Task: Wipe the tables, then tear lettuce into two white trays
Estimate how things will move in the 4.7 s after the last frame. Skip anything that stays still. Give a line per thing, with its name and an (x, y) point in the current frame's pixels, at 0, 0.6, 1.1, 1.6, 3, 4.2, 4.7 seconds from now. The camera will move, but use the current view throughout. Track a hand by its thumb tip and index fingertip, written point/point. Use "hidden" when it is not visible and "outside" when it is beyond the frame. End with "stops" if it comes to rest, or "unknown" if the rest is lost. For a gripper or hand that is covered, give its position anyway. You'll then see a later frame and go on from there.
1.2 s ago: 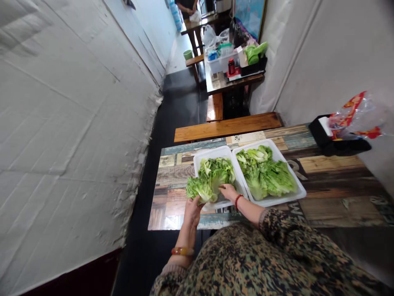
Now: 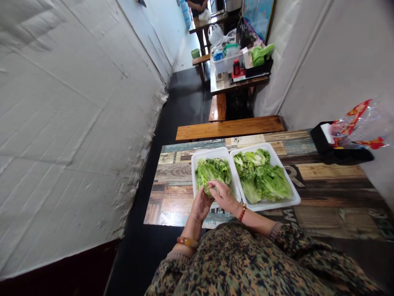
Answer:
bunch of green lettuce leaves: (208, 179) (215, 177) (252, 178) (251, 185) (253, 189) stops
pale green lettuce leaf: (212, 180) (226, 177) (257, 176) (255, 182) hidden hidden hidden
left hand: (207, 186)/(210, 186) (218, 188)/(212, 189) (224, 188)/(223, 186) (223, 187)/(221, 185) (218, 185)/(217, 183) (202, 192)/(200, 192) (201, 191)/(201, 190)
right hand: (211, 191)/(207, 185) (223, 186)/(222, 184) (252, 184)/(255, 181) (252, 195)/(259, 194) (249, 187)/(245, 178) (213, 185)/(208, 177) (219, 178)/(216, 177)

